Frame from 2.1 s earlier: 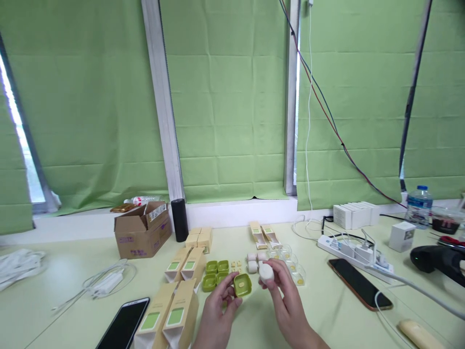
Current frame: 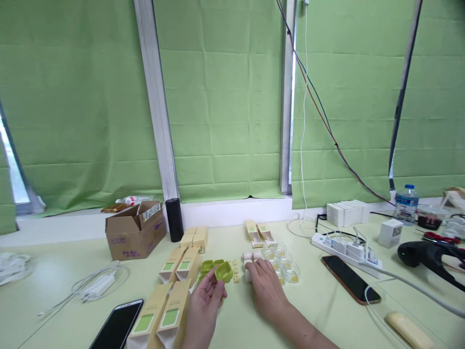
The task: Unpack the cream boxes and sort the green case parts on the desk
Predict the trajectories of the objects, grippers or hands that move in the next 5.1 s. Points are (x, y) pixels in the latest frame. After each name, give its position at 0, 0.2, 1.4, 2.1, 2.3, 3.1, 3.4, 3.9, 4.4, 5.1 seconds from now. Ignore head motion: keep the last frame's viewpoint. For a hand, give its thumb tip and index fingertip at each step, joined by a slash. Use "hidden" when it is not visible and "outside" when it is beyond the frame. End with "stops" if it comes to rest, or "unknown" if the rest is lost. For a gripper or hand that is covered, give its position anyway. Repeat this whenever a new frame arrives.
green square cap: (224, 272) (226, 275) (239, 287) (245, 293) (246, 294) (244, 292) (244, 292) (243, 294) stops
small yellow loop: hidden hidden hidden (248, 297) (236, 293) (235, 291) (234, 291) (234, 294) (237, 295) (241, 296)
right hand: (261, 288)/(246, 273) (265, 273)/(256, 256) (247, 308)/(246, 281) (250, 307)/(247, 282) (248, 308)/(245, 283) (246, 309)/(241, 281) (246, 309)/(241, 281) (246, 310)/(240, 285) (246, 312)/(239, 289) (250, 306)/(238, 276)

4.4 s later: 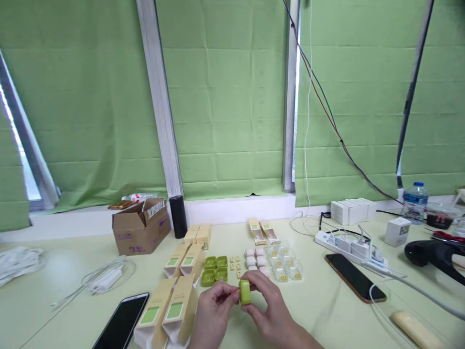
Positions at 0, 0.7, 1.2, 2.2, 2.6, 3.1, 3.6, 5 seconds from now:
green square cap: (245, 292) (243, 291) (240, 284) (245, 293) (244, 293) (242, 288) (230, 274) (212, 261)
small yellow loop: (239, 290) (243, 291) (240, 284) hidden hidden (243, 288) hidden (231, 276)
left hand: (240, 291)/(239, 299) (241, 295)/(239, 269) (241, 296)/(238, 272) (238, 300)/(241, 284) (239, 299)/(241, 282) (237, 295)/(237, 278) (228, 282)/(221, 265) (208, 263)/(211, 266)
right hand: (248, 306)/(241, 284) (252, 302)/(240, 271) (256, 286)/(247, 272) (254, 289)/(247, 295) (254, 289)/(246, 296) (255, 295)/(246, 301) (266, 276)/(257, 282) (240, 309)/(239, 312)

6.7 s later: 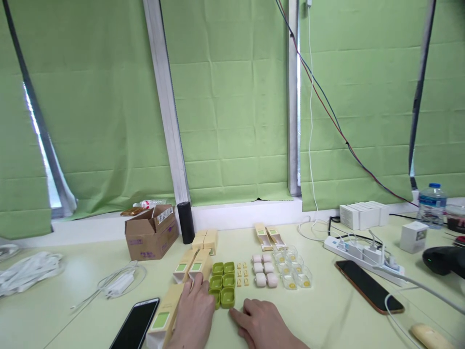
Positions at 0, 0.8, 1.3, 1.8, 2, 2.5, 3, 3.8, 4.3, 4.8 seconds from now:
cream box with green label: (210, 240) (210, 240) (210, 240) (210, 240) (210, 240) (210, 240) (218, 240) (224, 244) (248, 250) (253, 277)
left hand: (207, 300)/(210, 308) (190, 329)/(190, 298) unknown
right hand: (244, 334)/(232, 317) (244, 332)/(236, 323) (245, 333)/(236, 323) (252, 332)/(245, 330) (256, 329)/(249, 326) (254, 333)/(244, 319) (253, 333)/(243, 317) (255, 337)/(243, 319) (267, 267)/(262, 278) (265, 279)/(254, 276)

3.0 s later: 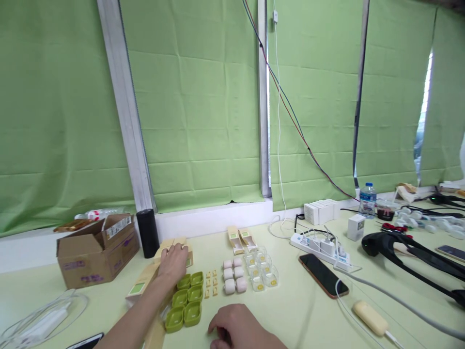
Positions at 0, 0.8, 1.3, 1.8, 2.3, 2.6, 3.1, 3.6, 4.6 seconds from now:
cream box with green label: (185, 251) (192, 255) (213, 260) (217, 290) (220, 282) (218, 285) (210, 299) (217, 307) (218, 304)
left hand: (184, 260)/(185, 254) (198, 250)/(195, 243) (203, 250)/(203, 245) (202, 286)/(201, 275) (215, 302)/(207, 277) (213, 299)/(213, 278) (220, 306)/(211, 280) (204, 322)/(219, 291) (206, 320)/(217, 288)
right hand: outside/(208, 337) outside/(209, 338) (235, 276)/(231, 288) (231, 289)/(221, 287) (223, 301)/(229, 284) (224, 310)/(225, 291) (240, 280)/(241, 274) (223, 308)/(223, 282) (223, 308)/(224, 278)

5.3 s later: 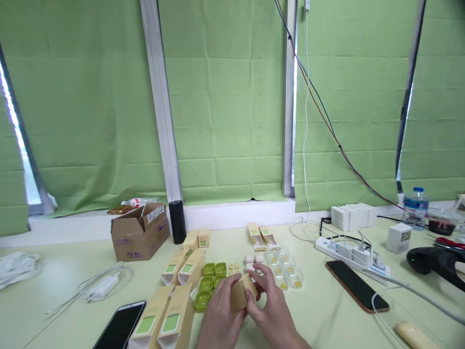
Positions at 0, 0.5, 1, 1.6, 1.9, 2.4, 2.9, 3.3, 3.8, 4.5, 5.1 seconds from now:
cream box with green label: (242, 293) (243, 288) (246, 289) (239, 288) (237, 284) (229, 280) (231, 281) (236, 284) (241, 287) (239, 286) (232, 278)
clear case with green cap: hidden hidden (242, 286) (240, 285) (238, 283) (231, 278) (231, 280) (236, 282) (243, 285) (244, 284) (250, 283)
left hand: (238, 304)/(241, 278) (239, 301)/(235, 276) (241, 302)/(240, 274) (238, 298)/(235, 271) (237, 294)/(229, 266) (230, 288)/(220, 263) (229, 286)/(223, 263) (225, 295)/(232, 270) (229, 296)/(240, 275) (230, 293)/(240, 274) (222, 289)/(227, 266)
right hand: (249, 293)/(251, 268) (267, 268)/(264, 259) (275, 269)/(269, 257) (263, 297)/(244, 279) (265, 298)/(250, 294) (256, 308)/(238, 289) (267, 265)/(264, 261) (260, 297)/(247, 284) (254, 288)/(244, 281) (248, 284)/(250, 290) (262, 275)/(261, 279)

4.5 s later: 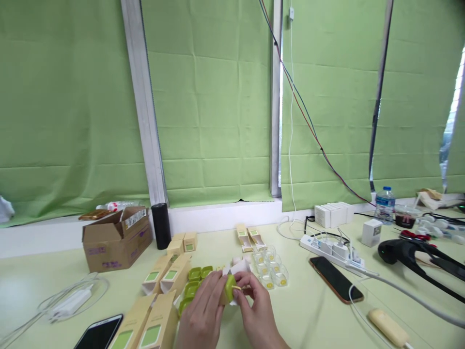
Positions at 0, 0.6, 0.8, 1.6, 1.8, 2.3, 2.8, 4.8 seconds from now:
cream box with green label: (225, 291) (217, 283) (217, 285) (212, 282) (212, 283) (211, 281) (211, 282) (225, 283)
clear case with green cap: (230, 288) (236, 287) (234, 311) (253, 314) (252, 327) (248, 308) (247, 312) (247, 316)
left hand: (216, 299)/(226, 278) (207, 295)/(213, 271) (206, 297)/(216, 272) (201, 293)/(214, 268) (202, 293)/(211, 267) (207, 290)/(207, 266) (209, 289)/(205, 266) (211, 283)/(219, 269)
right hand: (234, 288)/(236, 294) (247, 277)/(247, 281) (240, 293)/(242, 296) (252, 303)/(250, 305) (260, 318)/(252, 320) (247, 289)/(247, 294) (249, 295)/(247, 298) (237, 293)/(240, 284)

